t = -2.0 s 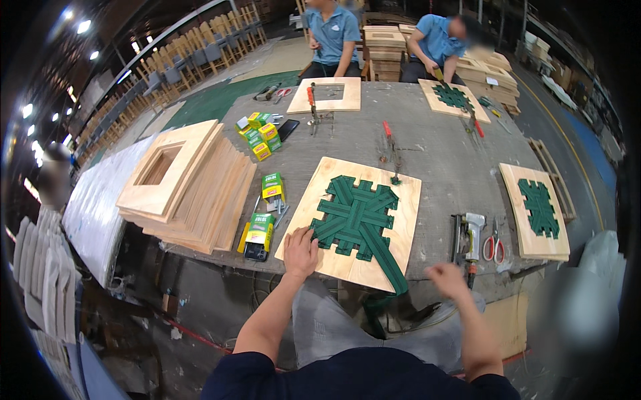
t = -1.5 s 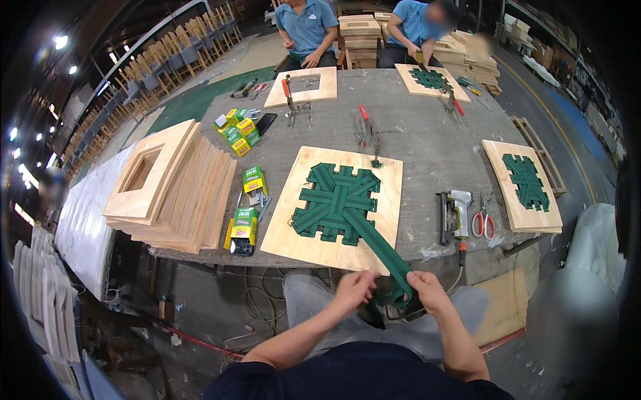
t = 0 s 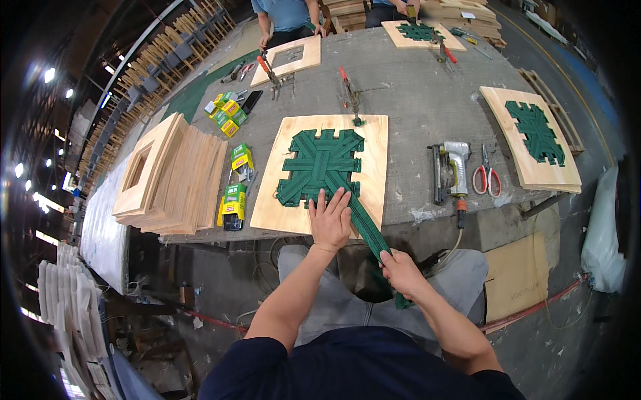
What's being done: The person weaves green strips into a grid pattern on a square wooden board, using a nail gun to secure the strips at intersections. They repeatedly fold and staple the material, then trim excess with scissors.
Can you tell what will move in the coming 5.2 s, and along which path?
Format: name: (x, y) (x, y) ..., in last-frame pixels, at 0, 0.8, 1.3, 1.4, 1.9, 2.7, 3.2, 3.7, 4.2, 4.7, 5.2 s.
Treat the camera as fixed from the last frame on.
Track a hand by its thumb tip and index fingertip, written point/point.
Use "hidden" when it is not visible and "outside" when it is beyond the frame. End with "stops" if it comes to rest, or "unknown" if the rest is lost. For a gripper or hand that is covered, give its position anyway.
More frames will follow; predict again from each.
pneumatic nail gun: (452, 170) (452, 170) (452, 170) (452, 170) (452, 170) (456, 171) (380, 208) (371, 210) (362, 220) (383, 211) (384, 213)
long green webbing strip: (375, 240) (350, 223) (306, 245) (314, 245) (312, 238) (305, 213) (290, 213) (256, 211) (266, 201) (302, 236) (264, 236)
left hand: (348, 208)/(347, 193) (350, 207)/(350, 197) (380, 256)/(374, 253) (387, 248)/(380, 243) (402, 236)/(394, 232) (398, 235)/(392, 230) (396, 235)/(393, 225) (392, 235)/(392, 225) (395, 235)/(392, 228) (396, 244)/(394, 251) (333, 183)/(344, 193)
right hand: (382, 252)/(381, 267) (396, 260)/(400, 272) (395, 238)/(398, 241) (395, 236)/(395, 240) (402, 245)/(401, 241) (453, 165)/(462, 166) (371, 201)/(377, 197) (362, 209)/(371, 205) (355, 217)/(364, 212) (373, 203)/(382, 198) (376, 203)/(384, 198)

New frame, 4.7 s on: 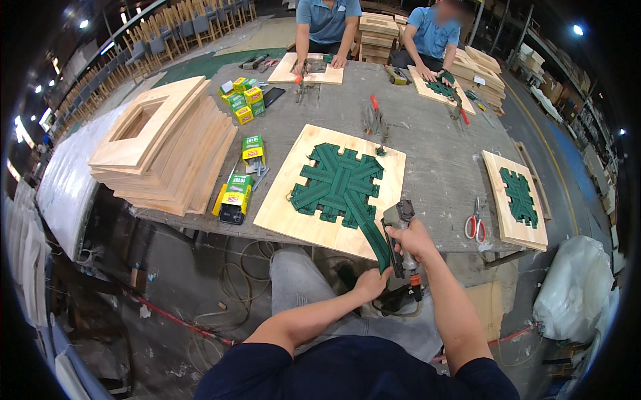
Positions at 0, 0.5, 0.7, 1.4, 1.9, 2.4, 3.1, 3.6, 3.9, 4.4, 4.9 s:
pneumatic nail gun: (403, 238) (404, 240) (402, 236) (395, 233) (390, 237) (393, 235) (438, 224) stops
red-handled scissors: (476, 223) (476, 223) (476, 223) (476, 223) (476, 223) (476, 223) (476, 223) (483, 228) (439, 214) (388, 218) (390, 225)
long green webbing strip: (378, 245) (353, 237) (339, 230) (342, 235) (343, 239) (342, 236) (337, 235) (377, 238) (330, 239) (341, 239) (348, 238)
left hand: (390, 270)/(383, 276) (363, 202)/(369, 215) (345, 175)/(351, 187) (352, 181)/(353, 190) (353, 182)/(354, 191) (350, 178)/(349, 190) (348, 182)/(338, 195) (384, 256)/(379, 251) (337, 200)/(339, 199) (362, 187)/(367, 196) (364, 193)/(369, 199)
right hand: (387, 229)/(393, 227) (391, 230)/(396, 227) (388, 229)/(393, 226) (378, 228)/(383, 224) (374, 232)/(380, 230) (378, 227)/(382, 224) (455, 216)/(462, 219) (471, 232)/(481, 218) (429, 226)/(436, 206) (392, 233)/(389, 214) (386, 238)/(383, 222)

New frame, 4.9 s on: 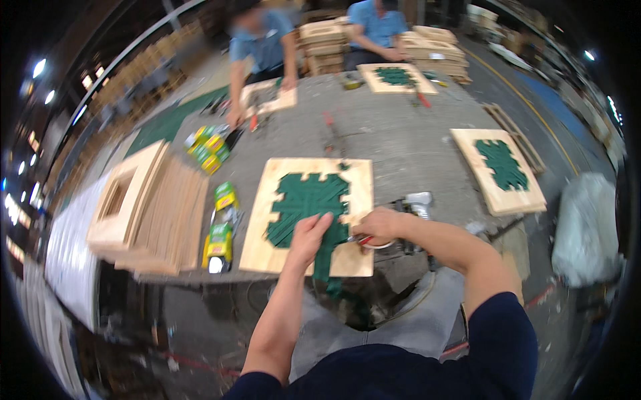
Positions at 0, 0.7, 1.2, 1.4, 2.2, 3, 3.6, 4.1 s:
red-handled scissors: (363, 238) (459, 208) (450, 206) (453, 215) stops
long green webbing strip: (324, 262) (293, 274) (298, 256) (306, 264) (305, 268) (308, 272) (313, 269) (316, 313)
red-handled metal clamp: (335, 138) (335, 138) (335, 138) (335, 138) (339, 152) (332, 119) stops
left hand: (327, 215)/(335, 219) (275, 256)/(268, 239) (288, 178)/(287, 173) (319, 203)/(312, 197) (319, 215)/(314, 201) (320, 208)/(313, 205) (305, 232)/(311, 227) (297, 296)/(301, 297)
right hand: (365, 250)/(359, 235) (446, 210)/(456, 202) (450, 211)/(456, 204) (430, 188)/(434, 179) (315, 118)/(317, 120) (374, 202)/(371, 204) (370, 287)/(367, 285) (362, 266)/(354, 277)

